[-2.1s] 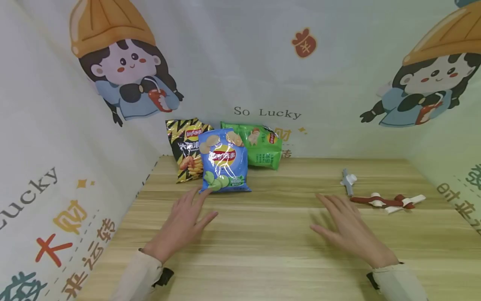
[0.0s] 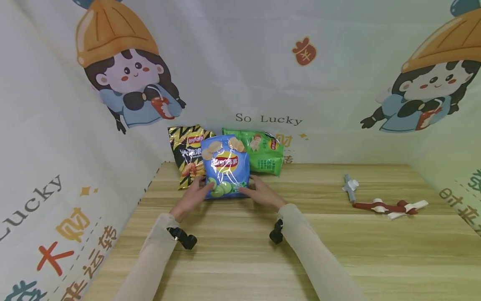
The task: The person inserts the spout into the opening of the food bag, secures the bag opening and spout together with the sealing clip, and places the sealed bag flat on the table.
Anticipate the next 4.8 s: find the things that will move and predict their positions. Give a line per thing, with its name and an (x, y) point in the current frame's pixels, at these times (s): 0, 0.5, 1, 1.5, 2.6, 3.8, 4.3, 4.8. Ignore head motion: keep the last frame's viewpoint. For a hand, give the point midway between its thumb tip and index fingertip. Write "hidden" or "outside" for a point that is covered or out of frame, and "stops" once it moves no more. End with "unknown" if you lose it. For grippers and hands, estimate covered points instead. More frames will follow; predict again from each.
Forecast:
blue Lay's chip bag: (225, 167) (229, 171) (232, 175) (239, 178) (252, 214) (254, 223) stops
left hand: (205, 177) (209, 181) (212, 185) (218, 188) (228, 221) (228, 222) (219, 215) (229, 208)
right hand: (238, 178) (243, 183) (247, 189) (254, 192) (270, 230) (296, 214) (338, 184) (337, 180)

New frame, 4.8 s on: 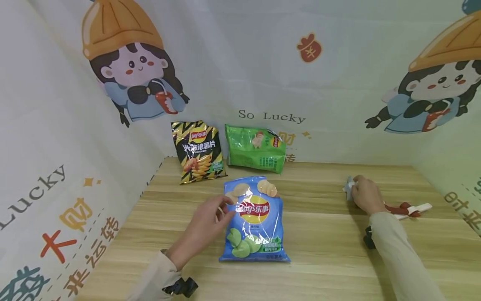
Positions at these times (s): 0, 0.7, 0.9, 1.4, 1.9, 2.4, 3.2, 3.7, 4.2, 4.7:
grey-blue sealing clip: (349, 188) (339, 189) (331, 184) (297, 170) (284, 173) (295, 191) (272, 182) (273, 184) (275, 183) (291, 193)
white capped spout: (352, 186) (342, 185) (334, 180) (298, 168) (285, 175) (301, 192) (281, 190) (283, 191) (285, 189) (302, 198)
left hand: (229, 204) (259, 201) (263, 197) (271, 185) (277, 194) (277, 189) (254, 181) (252, 181) (261, 177) (276, 189)
right hand: (340, 180) (332, 177) (323, 174) (294, 169) (284, 175) (289, 175) (267, 188) (269, 188) (271, 183) (288, 193)

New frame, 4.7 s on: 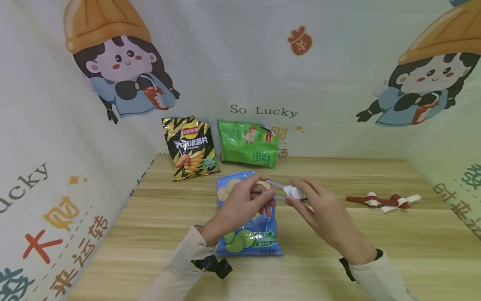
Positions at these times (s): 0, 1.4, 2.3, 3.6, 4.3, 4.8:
grey-blue sealing clip: (283, 188) (307, 214) (313, 245) stops
white capped spout: (293, 192) (314, 191) (324, 191) (300, 180) stops
left hand: (268, 184) (285, 214) (284, 243) (230, 170) (226, 173) (230, 169)
right hand: (280, 188) (308, 186) (316, 186) (293, 176) stops

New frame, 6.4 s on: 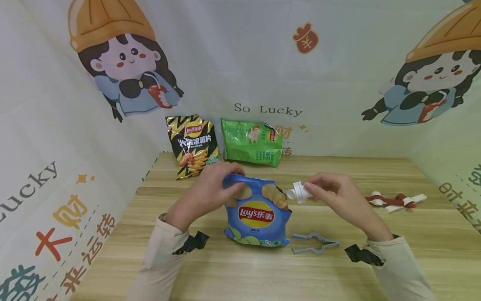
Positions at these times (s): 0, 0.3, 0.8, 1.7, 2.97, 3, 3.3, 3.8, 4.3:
blue Lay's chip bag: (256, 213) (257, 214) (258, 215) (254, 219) (251, 223) (251, 223) (250, 222) (248, 221) (244, 225)
white capped spout: (298, 193) (291, 193) (289, 197) (283, 204) (283, 204) (283, 204) (282, 205) (279, 204) (276, 205)
left hand: (239, 179) (242, 179) (259, 183) (255, 194) (263, 199) (264, 200) (262, 198) (257, 196) (261, 198)
right hand: (295, 185) (289, 189) (285, 192) (273, 201) (274, 199) (274, 198) (273, 200) (271, 200) (268, 200)

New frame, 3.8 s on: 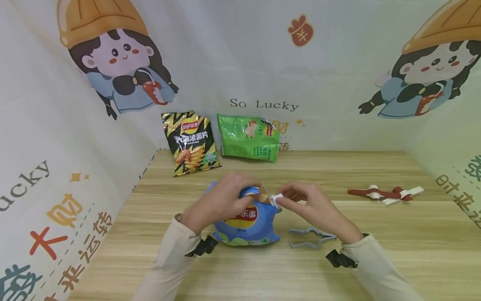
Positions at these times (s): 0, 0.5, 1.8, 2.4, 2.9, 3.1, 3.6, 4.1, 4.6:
blue Lay's chip bag: (245, 217) (242, 221) (242, 222) (242, 223) (241, 223) (240, 225) (239, 226) (237, 222) (237, 220)
white capped spout: (276, 200) (272, 201) (272, 202) (273, 202) (272, 202) (270, 203) (269, 204) (266, 200) (265, 197)
left hand: (253, 192) (257, 194) (258, 199) (254, 197) (255, 196) (256, 198) (257, 202) (255, 197) (253, 195)
right hand: (268, 196) (265, 196) (262, 201) (264, 199) (264, 198) (263, 199) (261, 201) (285, 200) (306, 240)

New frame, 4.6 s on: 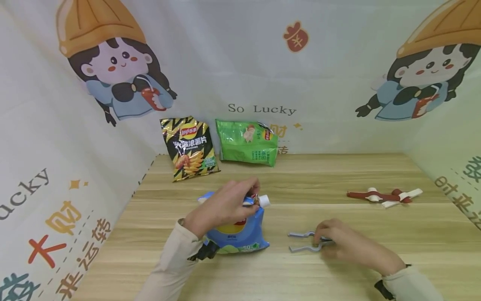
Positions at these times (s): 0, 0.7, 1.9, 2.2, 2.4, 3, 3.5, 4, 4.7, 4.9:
grey-blue sealing clip: (310, 242) (297, 232) (271, 214) (266, 209) (260, 205) (262, 203) (264, 203) (262, 194) stops
left hand: (252, 199) (248, 194) (249, 195) (251, 195) (251, 194) (255, 197) (255, 195) (251, 183) (249, 186) (249, 193)
right hand: (306, 244) (294, 233) (263, 217) (260, 212) (257, 210) (262, 205) (257, 201) (257, 193) stops

